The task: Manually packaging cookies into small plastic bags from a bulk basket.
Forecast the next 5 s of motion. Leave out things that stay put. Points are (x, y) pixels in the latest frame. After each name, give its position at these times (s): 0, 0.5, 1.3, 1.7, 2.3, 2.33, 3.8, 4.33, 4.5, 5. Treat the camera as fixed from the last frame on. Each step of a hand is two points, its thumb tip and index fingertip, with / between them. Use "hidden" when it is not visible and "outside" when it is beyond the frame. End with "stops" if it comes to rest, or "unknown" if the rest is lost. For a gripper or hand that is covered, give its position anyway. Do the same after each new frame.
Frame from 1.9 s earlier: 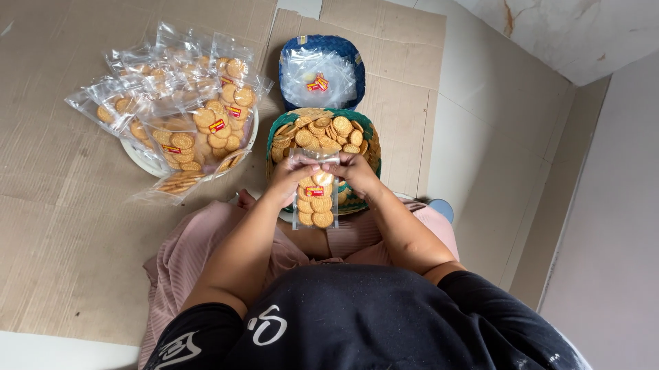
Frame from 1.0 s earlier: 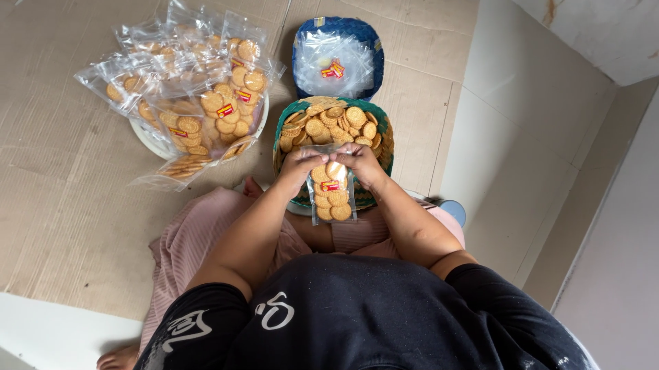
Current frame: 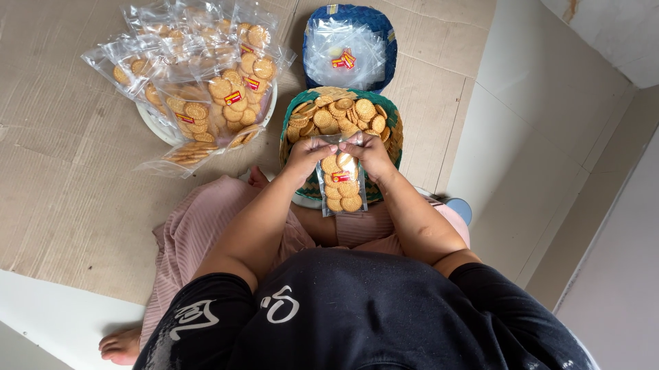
clear bag full of cookies: (342, 179) (342, 179) (344, 178) (346, 179) (288, 95) (273, 90) (227, 116) stops
left hand: (338, 149)/(335, 149) (338, 149)/(335, 149) (335, 148)/(333, 148) (334, 155)/(329, 150) (353, 181)/(342, 178) (353, 181)/(342, 178) (351, 190)/(347, 182) (353, 184)/(350, 177) (354, 183)/(352, 175) (359, 177)/(356, 170)
right hand: (338, 146)/(344, 148) (336, 147)/(342, 145) (337, 147)/(342, 148) (353, 146)/(356, 148) (327, 63)/(324, 62) (313, 63)/(309, 62) (370, 77)/(370, 72) (335, 80)/(342, 52) (333, 83)/(342, 58) (362, 62)/(358, 58)

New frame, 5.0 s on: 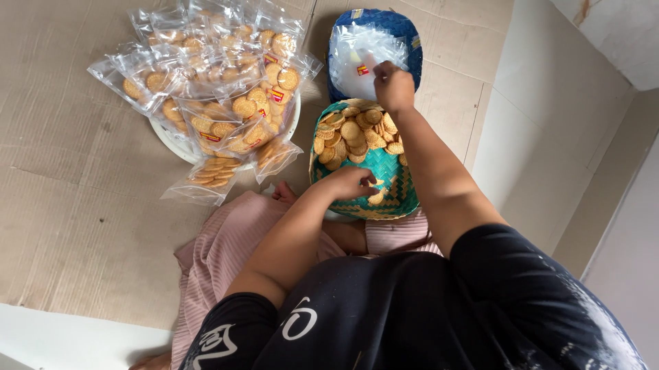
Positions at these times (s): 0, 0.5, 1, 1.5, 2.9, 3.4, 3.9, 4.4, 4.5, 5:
clear zip bag with red label: (377, 66) (356, 149) (371, 176) (362, 197) (361, 207) (362, 205) (364, 203) (385, 181) (382, 184) (351, 178)
left hand: (378, 192)/(374, 185) (330, 125)/(367, 126) (344, 149)/(387, 140) (348, 172)/(384, 167) (357, 170)/(390, 178) (355, 172)/(375, 159) (367, 198)/(391, 175) (354, 202)/(370, 176) (363, 195)/(368, 166) (340, 157)/(363, 153)
right hand: (379, 77)/(375, 73) (378, 190)/(369, 184) (394, 196)/(395, 170) (380, 173)/(386, 154) (375, 178)/(382, 163) (372, 183)/(385, 179) (394, 204)/(400, 200) (411, 188)/(421, 184) (406, 192)/(410, 186) (374, 171)/(377, 160)

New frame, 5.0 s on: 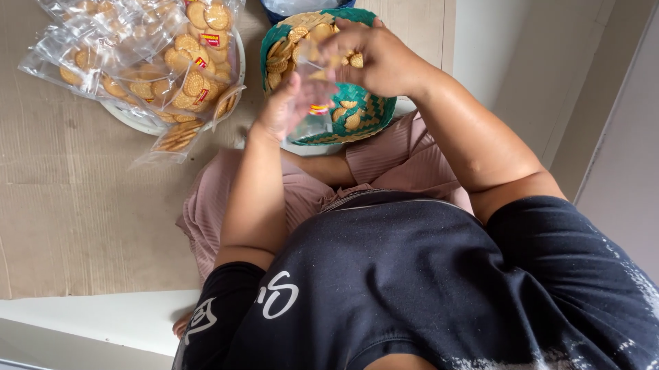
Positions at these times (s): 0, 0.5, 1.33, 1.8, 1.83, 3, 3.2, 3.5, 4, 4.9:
clear zip bag with red label: (313, 98) (253, 64) (305, 96) (308, 97) (308, 98) (309, 99) (307, 96) (290, 86) (291, 86) (314, 98)
round golden cookie: hidden hidden hidden (334, 31) (332, 34) (329, 55) (313, 80) (293, 128) (293, 131) (301, 136)
left hand: (293, 76)/(323, 65) (209, 58)/(247, 29) (277, 75)/(319, 74) (280, 76)/(324, 79) (280, 75)/(325, 79) (283, 77)/(330, 82) (274, 76)/(320, 67) (245, 69)/(307, 62) (245, 70)/(305, 63) (288, 77)/(336, 83)
right hand: (333, 80)/(331, 66) (340, 80)/(338, 73) (314, 73)/(301, 53) (350, 21)/(349, 10) (347, 24)/(347, 14) (334, 52)/(336, 41) (328, 38)/(321, 40) (334, 41)/(330, 41) (327, 85)/(329, 76) (349, 40)/(351, 21)

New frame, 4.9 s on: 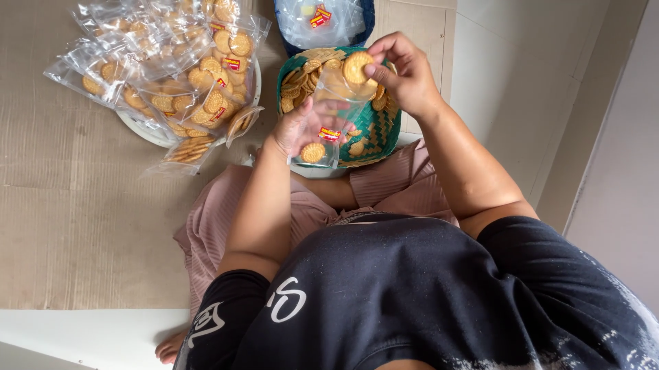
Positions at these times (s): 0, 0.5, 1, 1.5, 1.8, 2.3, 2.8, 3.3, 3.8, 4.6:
clear zip bag with red label: (328, 118) (333, 106) (338, 73) (337, 73) (327, 84) (325, 86) (324, 87) (322, 87) (322, 87) (324, 93)
round golden cookie: (313, 152) (321, 144) (309, 93) (303, 71) (298, 75) (299, 84) (292, 85) stops
round golden cookie: (358, 68) (354, 86) (336, 86) (332, 79) (323, 87) (325, 87) (318, 82) (316, 89) (314, 89) (308, 98)
left hand: (308, 97)/(348, 107) (268, 78)/(332, 79) (321, 110)/(315, 81) (309, 88)/(310, 83) (299, 87)/(300, 91) (302, 98)/(296, 89) (298, 96)/(291, 89) (292, 90)/(288, 89) (291, 90)/(291, 92) (283, 82)/(293, 79)
right hand: (366, 70)/(370, 55) (360, 81)/(358, 72) (383, 85)/(375, 69) (370, 91)/(359, 89) (341, 104)/(344, 87) (352, 100)/(342, 89) (334, 100)/(333, 72) (335, 101)/(333, 78) (337, 94)/(330, 79) (346, 115)/(333, 102)

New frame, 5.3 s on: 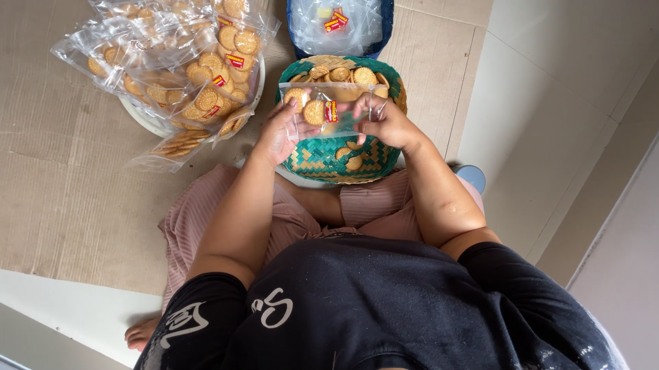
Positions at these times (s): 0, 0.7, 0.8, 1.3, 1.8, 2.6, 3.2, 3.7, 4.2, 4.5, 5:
clear zip bag with red label: (331, 110) (327, 111) (328, 111) (331, 116) (329, 119) (328, 122) (319, 101) (318, 93) (313, 85) stops
round golden cookie: (295, 100) (296, 102) (295, 102) (300, 106) (301, 109) (296, 110) (282, 100) (282, 96) stops
round golden cookie: (315, 112) (315, 114) (312, 115) (308, 125) (304, 130) (303, 132) (292, 121) (293, 116) stops
left hand: (294, 97)/(302, 97) (296, 101)/(302, 98) (297, 100)/(303, 100) (299, 101)/(310, 100) (299, 102)/(312, 100) (306, 110)/(313, 100) (298, 108)/(293, 86) (294, 109)/(293, 92) (297, 100)/(285, 89) (299, 101)/(288, 89) (299, 103)/(291, 86)
right hand: (355, 128)/(351, 113) (327, 126)/(339, 125) (332, 126)/(344, 126) (341, 133)/(353, 131) (339, 139)/(351, 134) (340, 143)/(348, 136) (359, 98)/(366, 102) (384, 82)/(376, 86) (323, 141)/(320, 132) (326, 154)/(318, 139) (327, 151)/(319, 139)

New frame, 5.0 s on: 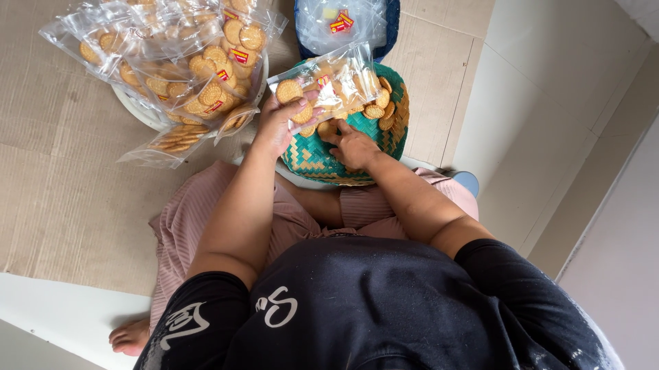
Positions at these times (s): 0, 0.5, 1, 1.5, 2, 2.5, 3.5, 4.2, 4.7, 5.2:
clear zip bag with red label: (324, 86) (326, 86) (325, 87) (320, 87) (324, 93) (325, 96) (328, 96) (327, 103) (330, 109) (330, 115)
round golden cookie: (288, 91) (290, 92) (289, 92) (285, 92) (288, 95) (289, 97) (293, 99) (290, 98) (295, 100) (298, 104)
round golden cookie: (301, 112) (302, 112) (301, 113) (296, 112) (297, 117) (297, 118) (302, 121) (297, 120) (299, 123) (300, 127)
round golden cookie: (326, 129) (327, 139) (330, 153) (353, 123) (387, 81) (384, 86) (364, 94) (351, 107) (339, 110) (336, 119)
left hand: (307, 102)/(300, 84) (308, 102)/(301, 83) (305, 103)/(299, 86) (300, 102)/(294, 84) (300, 108)/(298, 86) (299, 109)/(299, 86) (305, 112)/(304, 94) (302, 110)/(298, 91) (306, 114)/(306, 95) (306, 121)/(306, 100)
right hand: (330, 152)/(321, 138) (329, 155)/(323, 139) (334, 157)/(328, 143) (352, 118)/(352, 120) (395, 83)/(401, 72) (391, 87)/(394, 75) (368, 110)/(369, 77) (376, 101)/(374, 105) (370, 112)/(361, 110) (357, 129)/(345, 127)

